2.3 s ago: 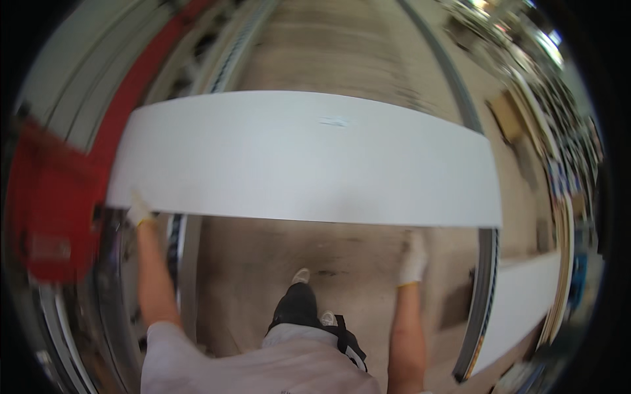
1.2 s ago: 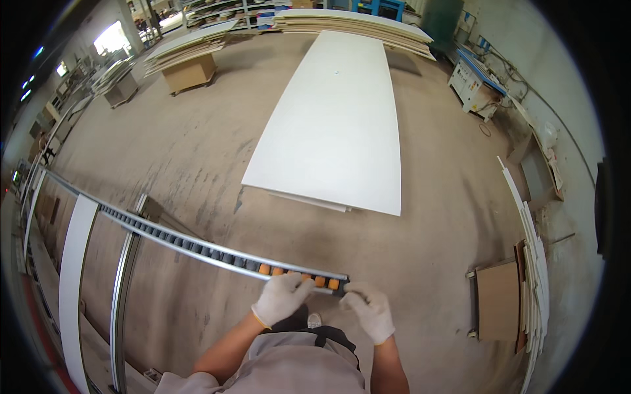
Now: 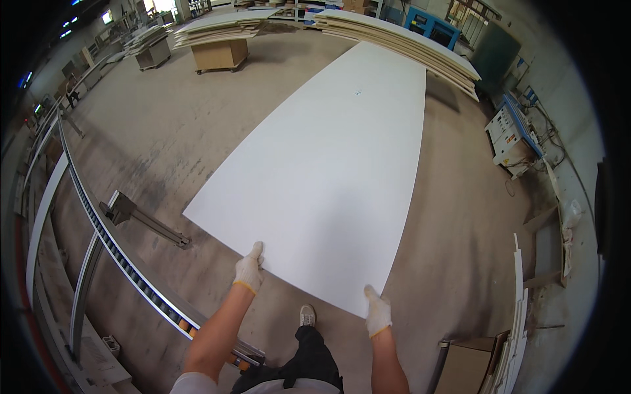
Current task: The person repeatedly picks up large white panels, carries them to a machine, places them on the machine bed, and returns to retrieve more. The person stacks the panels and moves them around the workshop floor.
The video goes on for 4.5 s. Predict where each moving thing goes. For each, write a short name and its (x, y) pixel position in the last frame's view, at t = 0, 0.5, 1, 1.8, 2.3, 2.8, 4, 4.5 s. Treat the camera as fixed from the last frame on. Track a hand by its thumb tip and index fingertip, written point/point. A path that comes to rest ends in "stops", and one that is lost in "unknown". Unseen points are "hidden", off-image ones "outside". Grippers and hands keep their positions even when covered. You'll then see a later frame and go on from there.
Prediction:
wide white panel: (330, 167) (303, 196) (275, 205) (185, 267) (162, 317) outside outside outside
left hand: (259, 241)/(261, 248) (225, 281)/(222, 287) (206, 303)/(204, 306) (160, 361)/(168, 355) outside outside outside outside
right hand: (369, 285)/(370, 288) (359, 337)/(353, 335) (340, 366)/(330, 358) (259, 366)/(247, 353) (269, 338)/(260, 325) outside outside/(287, 377) outside

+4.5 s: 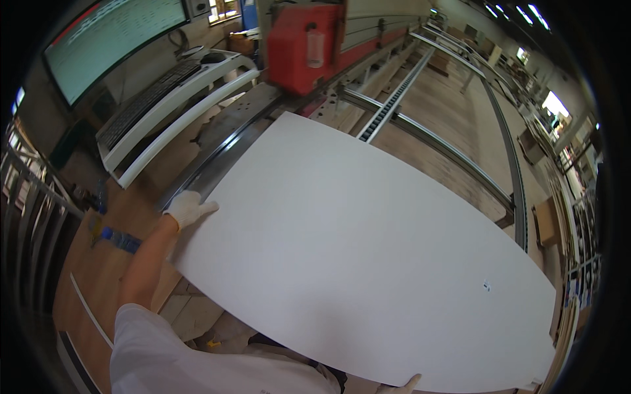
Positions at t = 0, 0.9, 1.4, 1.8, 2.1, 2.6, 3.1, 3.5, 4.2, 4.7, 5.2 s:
wide white panel: (370, 261) (382, 264) (374, 254) (370, 247) (361, 249) (371, 231) (390, 199) (402, 180) (462, 171) (565, 208) (565, 208)
left hand: (214, 204)/(194, 208) (210, 250)/(210, 257) (214, 243)/(215, 256) (214, 244)/(218, 259) (209, 247)/(218, 261) (223, 232)/(226, 245) (257, 187)/(253, 204) (287, 153)/(284, 173) (291, 127)/(282, 133) (498, 259)/(490, 258) (517, 291)/(510, 289)
right hand: (421, 375)/(415, 363) (478, 350)/(470, 342) (468, 345)/(460, 336) (466, 348)/(458, 338) (456, 377)/(448, 366) (466, 343)/(458, 333) (487, 294)/(479, 290) (504, 282)/(497, 283) (459, 242)/(453, 242) (515, 332)/(510, 332) (499, 338)/(494, 337)

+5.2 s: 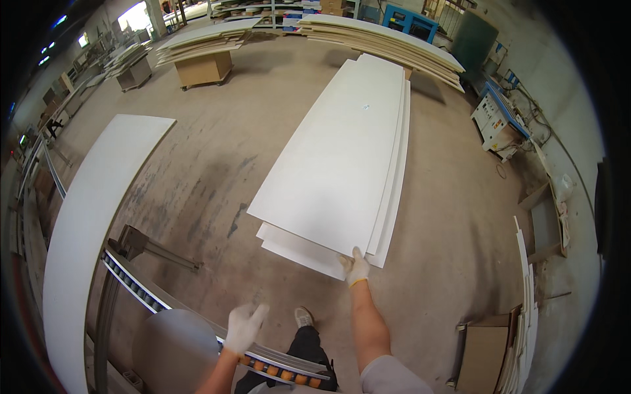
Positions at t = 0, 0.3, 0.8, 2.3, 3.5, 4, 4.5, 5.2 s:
long white panel: (340, 148) (337, 154) (264, 267) outside outside outside outside (129, 380)
left hand: (265, 307)/(259, 321) (291, 264)/(294, 285) (250, 340)/(257, 339) unknown
right hand: (356, 247)/(352, 248) (356, 261)/(352, 260) (289, 368)/(282, 358) outside outside/(270, 385) outside/(235, 393) outside/(202, 393) (143, 356)/(149, 349)

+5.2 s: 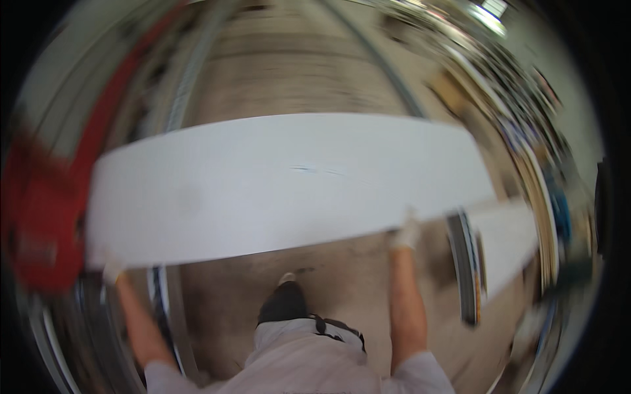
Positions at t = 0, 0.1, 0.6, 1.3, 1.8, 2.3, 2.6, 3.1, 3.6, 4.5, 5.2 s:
long white panel: (286, 182) (288, 178) (372, 123) (372, 123) (372, 123) (372, 123) (372, 123) hidden hidden hidden hidden
long white panel: (505, 236) (505, 236) (505, 236) (505, 236) (505, 236) (505, 236) (505, 236) (505, 236) (495, 212) (486, 225) (489, 233)
cart stacked with white panels: (503, 251) (503, 251) (503, 251) (503, 251) (503, 251) (503, 251) (503, 251) (503, 251) (503, 251) (503, 251) (524, 226)
left hand: (119, 259)/(117, 247) (111, 262)/(106, 251) (290, 237)/(286, 234) (484, 297)/(477, 298) (525, 293)/(520, 291) (524, 271)/(520, 268) (523, 241)/(520, 242) (526, 216)/(524, 220) (527, 213)/(526, 218) (525, 217)/(524, 222) (523, 235)/(523, 239)
right hand: (410, 208)/(402, 208) (388, 207)/(381, 210) (368, 328)/(366, 330) (452, 372)/(450, 373) (500, 340)/(499, 343) (521, 310)/(519, 312) (528, 277)/(527, 278) (533, 242)/(532, 241) (533, 231)/(531, 230) stops

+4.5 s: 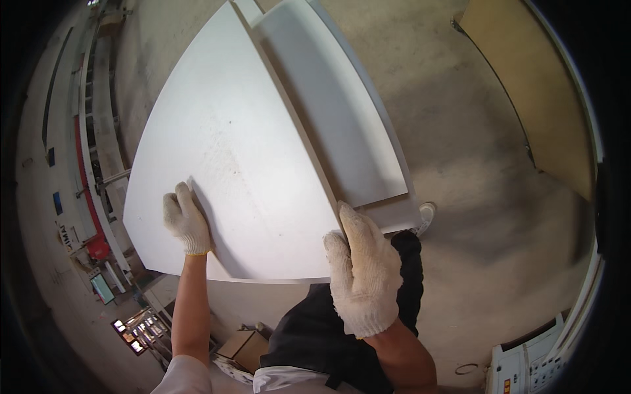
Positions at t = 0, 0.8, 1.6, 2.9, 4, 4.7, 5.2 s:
long white panel: (217, 172) (250, 177) (224, 179) (273, 171) (259, 179) (230, 176) (196, 189)
cart stacked with white panels: (311, 148) (226, 209) (215, 221) (271, 164) (261, 182) (230, 194) (194, 219)
left hand: (179, 185)/(189, 204) (208, 247)/(212, 259) (215, 254)/(232, 258) (261, 296)/(264, 282) (255, 290)/(265, 283) (223, 274)/(243, 275) (217, 266)/(234, 263)
right hand: (335, 240)/(346, 210) (368, 223)/(385, 193) (409, 147)/(419, 139) (403, 61)/(400, 70) (374, 54)/(375, 51) (286, 75)/(299, 72) (243, 102)/(268, 101)

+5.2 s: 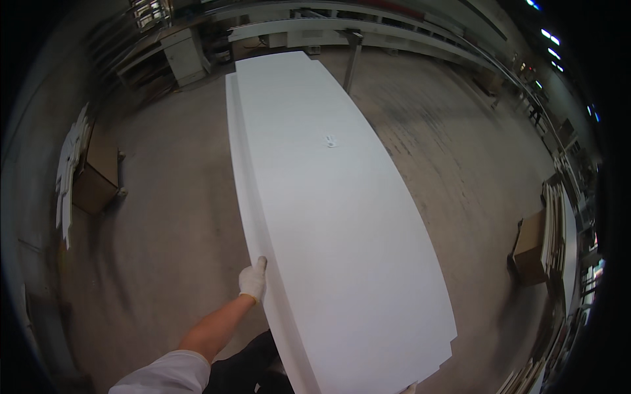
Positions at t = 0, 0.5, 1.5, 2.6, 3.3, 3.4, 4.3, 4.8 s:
long white panel: (340, 202) (345, 185) (345, 185) (261, 18) (255, 3) (258, 3) outside (241, 3)
cart stacked with white panels: (320, 222) (297, 182) (264, 95) outside outside outside outside hidden
left hand: (265, 259)/(262, 271) (237, 260)/(231, 279) (144, 158)/(141, 167) (236, 23)/(230, 36) (243, 4)/(247, 8) (243, 0)/(245, 5) outside outside
right hand: (416, 376)/(408, 372) (417, 380)/(420, 378) (234, 90)/(236, 98) (220, 38)/(230, 45) (233, 16)/(238, 21) (231, 19)/(239, 23) (224, 9)/(233, 15) (228, 18)/(233, 22)

